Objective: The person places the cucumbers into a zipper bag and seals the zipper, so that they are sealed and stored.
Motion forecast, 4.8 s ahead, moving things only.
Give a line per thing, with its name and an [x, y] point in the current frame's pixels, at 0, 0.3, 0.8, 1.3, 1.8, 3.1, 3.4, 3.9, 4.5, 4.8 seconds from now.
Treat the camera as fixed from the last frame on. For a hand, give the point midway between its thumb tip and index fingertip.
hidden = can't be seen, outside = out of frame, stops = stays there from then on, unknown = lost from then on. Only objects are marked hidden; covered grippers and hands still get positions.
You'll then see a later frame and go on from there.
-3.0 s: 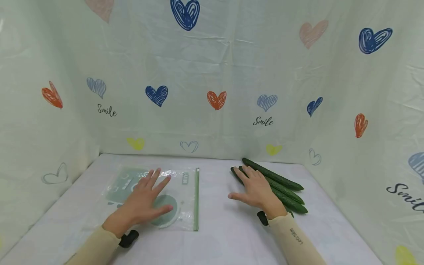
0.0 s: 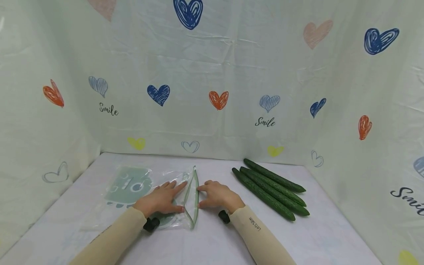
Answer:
left hand: [182, 199] [184, 200] [186, 199] [189, 199] [191, 200] [192, 199] [193, 199] [194, 195] [190, 194] [188, 196]

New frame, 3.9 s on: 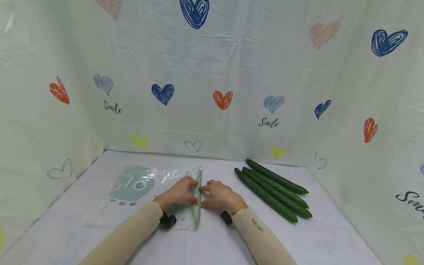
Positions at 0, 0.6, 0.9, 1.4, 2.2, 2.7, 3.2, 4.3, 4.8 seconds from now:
left hand: [196, 195] [193, 193] [191, 195] [193, 191] [189, 186] [197, 193] [196, 194] [184, 192] [182, 185]

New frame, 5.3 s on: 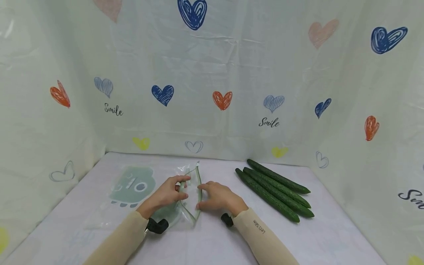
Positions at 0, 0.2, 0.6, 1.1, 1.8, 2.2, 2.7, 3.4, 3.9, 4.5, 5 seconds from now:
long green cucumber: [267, 196] [267, 196] [267, 196] [267, 196] [267, 196] [266, 196] [267, 196] [265, 197] [253, 196] [254, 195] [240, 194]
right hand: [194, 199] [195, 196] [221, 189] [254, 188] [262, 193] [264, 192] [262, 195] [260, 197] [252, 199] [256, 198] [244, 198]

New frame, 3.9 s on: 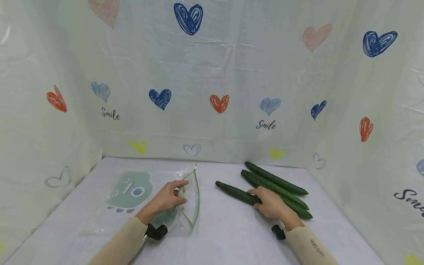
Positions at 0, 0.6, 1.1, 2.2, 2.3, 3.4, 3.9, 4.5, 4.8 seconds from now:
long green cucumber: [252, 199] [252, 197] [239, 196] [213, 201] [209, 201] [193, 210] stops
right hand: [250, 201] [255, 200] [243, 201] [220, 203] [217, 203] [203, 213] [215, 213] stops

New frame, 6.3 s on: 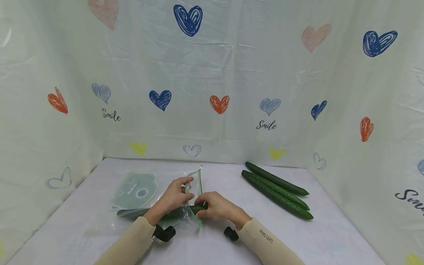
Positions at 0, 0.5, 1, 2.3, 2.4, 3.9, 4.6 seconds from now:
long green cucumber: [165, 213] [161, 216] [156, 216] [148, 216] stops
right hand: [193, 215] [195, 214] [191, 215] [189, 215] [189, 216] [214, 202] [263, 192]

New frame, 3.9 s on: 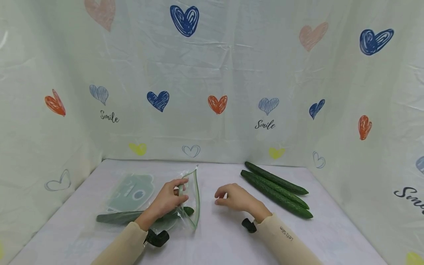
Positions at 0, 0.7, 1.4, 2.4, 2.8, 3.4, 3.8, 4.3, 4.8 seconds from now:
long green cucumber: [276, 196] [276, 196] [277, 196] [258, 200] [257, 200] [244, 196] [228, 201] [202, 201] [181, 201]
right hand: [213, 203] [262, 191] [272, 196] [255, 201] [259, 204] [249, 201] [231, 205] [206, 204] [188, 204]

